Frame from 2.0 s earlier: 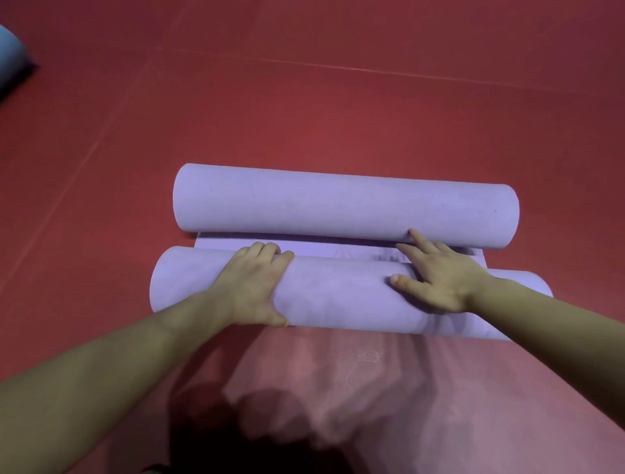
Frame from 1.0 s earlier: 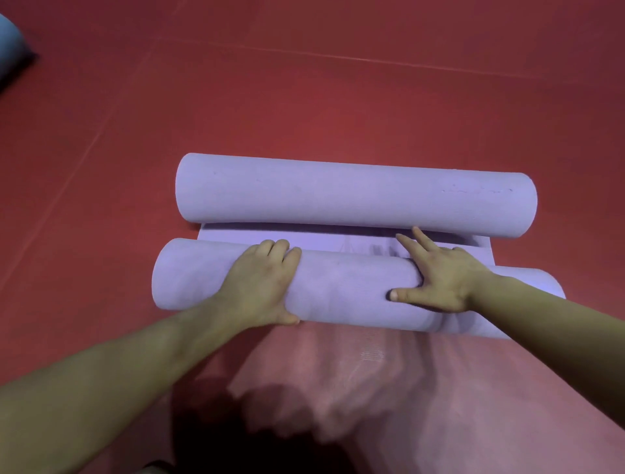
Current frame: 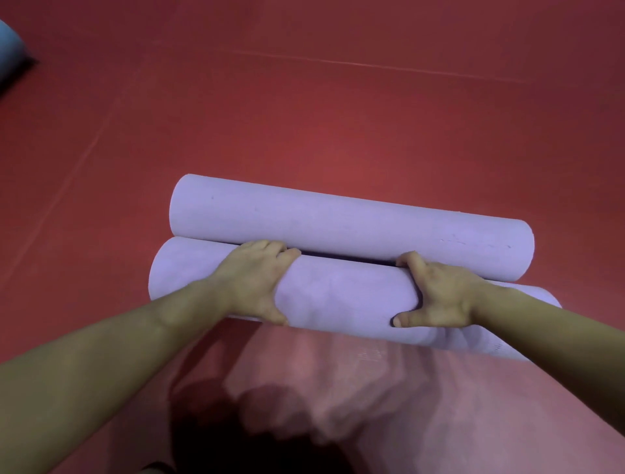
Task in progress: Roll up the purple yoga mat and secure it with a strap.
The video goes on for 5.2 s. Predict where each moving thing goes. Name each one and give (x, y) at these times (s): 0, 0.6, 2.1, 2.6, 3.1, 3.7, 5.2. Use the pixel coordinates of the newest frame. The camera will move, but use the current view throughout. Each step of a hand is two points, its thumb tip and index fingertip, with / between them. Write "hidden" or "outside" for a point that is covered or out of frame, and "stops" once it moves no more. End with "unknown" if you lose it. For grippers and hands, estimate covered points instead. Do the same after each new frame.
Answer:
purple yoga mat: (350, 271) (346, 271) (349, 267) (350, 279) (352, 276) (351, 270) (350, 283)
left hand: (287, 323)/(292, 258) (282, 342)/(285, 259) (282, 307)/(299, 237) (288, 321)/(293, 261) (285, 324)/(290, 255) (266, 329)/(281, 258) (285, 332)/(287, 255)
right hand: (393, 324)/(396, 268) (400, 325)/(392, 265) (394, 339)/(394, 262) (402, 337)/(395, 252) (403, 334)/(409, 269) (400, 327)/(405, 258) (411, 321)/(400, 264)

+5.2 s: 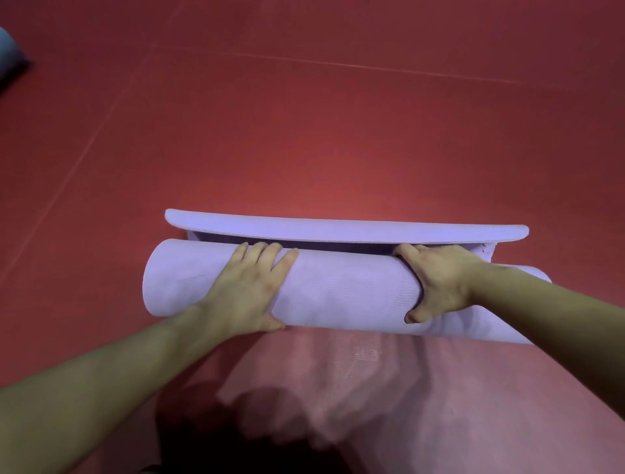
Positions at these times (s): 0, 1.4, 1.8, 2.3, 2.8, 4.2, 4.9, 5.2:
purple yoga mat: (347, 283) (347, 289) (347, 278) (349, 286) (343, 280) outside outside hidden
left hand: (281, 333)/(284, 256) (282, 318)/(290, 251) (274, 334)/(286, 251) (272, 304)/(291, 245) (281, 297)/(290, 238) (309, 55)/outside (243, 53)/outside unknown
right hand: (408, 320)/(396, 263) (404, 336)/(404, 273) (404, 323)/(396, 252) (403, 316)/(395, 257) (388, 304)/(389, 235) (296, 37)/outside outside unknown

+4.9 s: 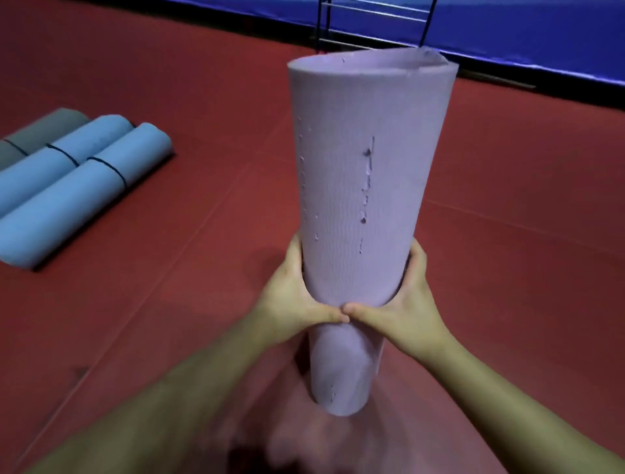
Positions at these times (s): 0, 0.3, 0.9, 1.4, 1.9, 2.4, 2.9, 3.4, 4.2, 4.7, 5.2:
purple yoga mat: (359, 230) (231, 109) outside outside (141, 85) (172, 183) (165, 174) (168, 166) (169, 158) stops
black elastic loop strap: hidden hidden (117, 114) (117, 114) (117, 114) (117, 114) (117, 114) (117, 114) (115, 109) (120, 113) (130, 115)
left hand: (354, 319)/(316, 221) (230, 272)/(140, 88) outside (30, 19)/outside (130, 78)/(134, 71) (173, 176)/(169, 168) (161, 161)/(162, 152) (136, 124)/(139, 119) (133, 137)/(127, 137) (138, 140)/(128, 133) (146, 139)/(143, 138)
right hand: (344, 307)/(396, 231) (184, 240)/(298, 130) outside outside (124, 65)/(172, 93) (164, 158)/(190, 179) (157, 149)/(172, 134) (158, 148)/(172, 139) (155, 147)/(163, 148) stops

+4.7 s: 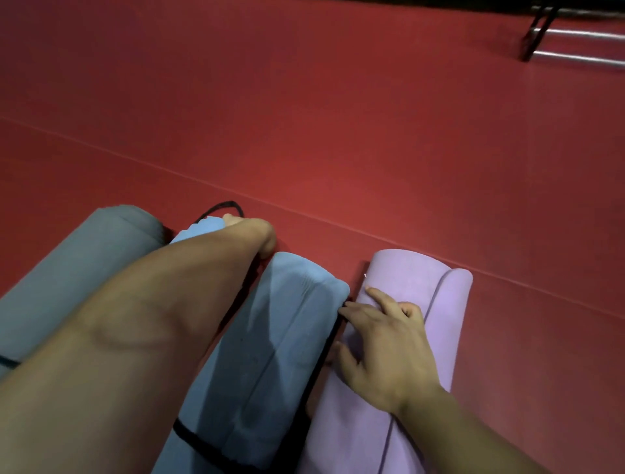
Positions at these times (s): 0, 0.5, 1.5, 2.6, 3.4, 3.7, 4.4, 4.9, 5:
purple yoga mat: (389, 371) (386, 376) outside hidden hidden hidden hidden hidden hidden
black elastic loop strap: (223, 209) (240, 209) (415, 376) hidden hidden hidden hidden hidden hidden
left hand: (260, 268)/(234, 244) (271, 256)/(261, 248) outside/(404, 423) unknown
right hand: (341, 345)/(340, 318) (340, 344)/(343, 320) (464, 355)/(449, 367) unknown

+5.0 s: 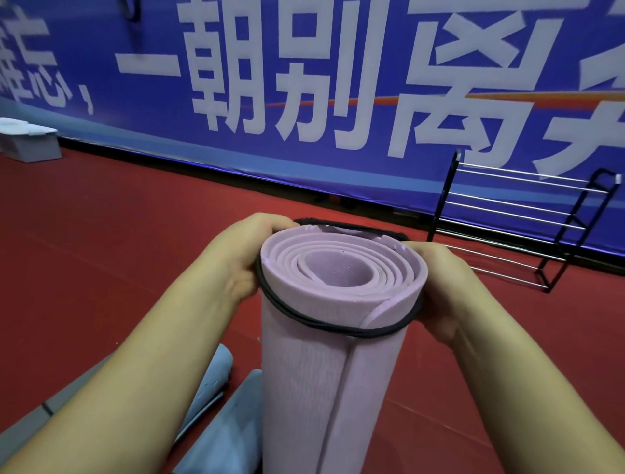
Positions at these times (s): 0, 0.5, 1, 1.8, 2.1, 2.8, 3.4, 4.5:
purple yoga mat: (330, 354) (326, 344) (330, 346) (320, 364) (341, 363) (330, 368) (331, 369) (344, 363)
black elastic loop strap: (340, 279) (334, 286) (333, 271) (339, 318) (350, 326) (337, 356) (334, 383) (336, 408)
left hand: (305, 244)/(304, 241) (288, 228)/(297, 234) (314, 274)/(296, 228) (323, 280)/(285, 212) (342, 334)/(312, 265) (318, 323)/(293, 265) (322, 336)/(298, 284) (337, 430)/(305, 347)
right hand: (376, 259)/(371, 257) (382, 281)/(372, 263) (369, 253)/(362, 233) (348, 340)/(353, 287) (393, 294)/(382, 261) (356, 368)/(356, 321) (353, 385)/(356, 335) (349, 419)/(364, 360)

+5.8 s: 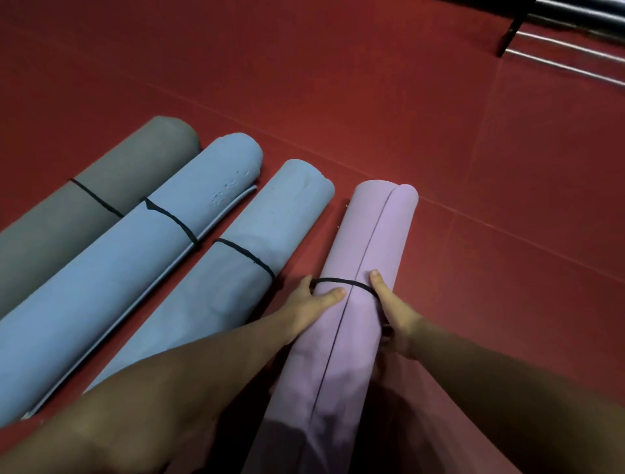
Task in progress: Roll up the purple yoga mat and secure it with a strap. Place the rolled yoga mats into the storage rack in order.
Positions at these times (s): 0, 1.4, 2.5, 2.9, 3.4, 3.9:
purple yoga mat: (342, 318) hidden hidden hidden outside outside
black elastic loop strap: (347, 282) hidden hidden hidden outside outside

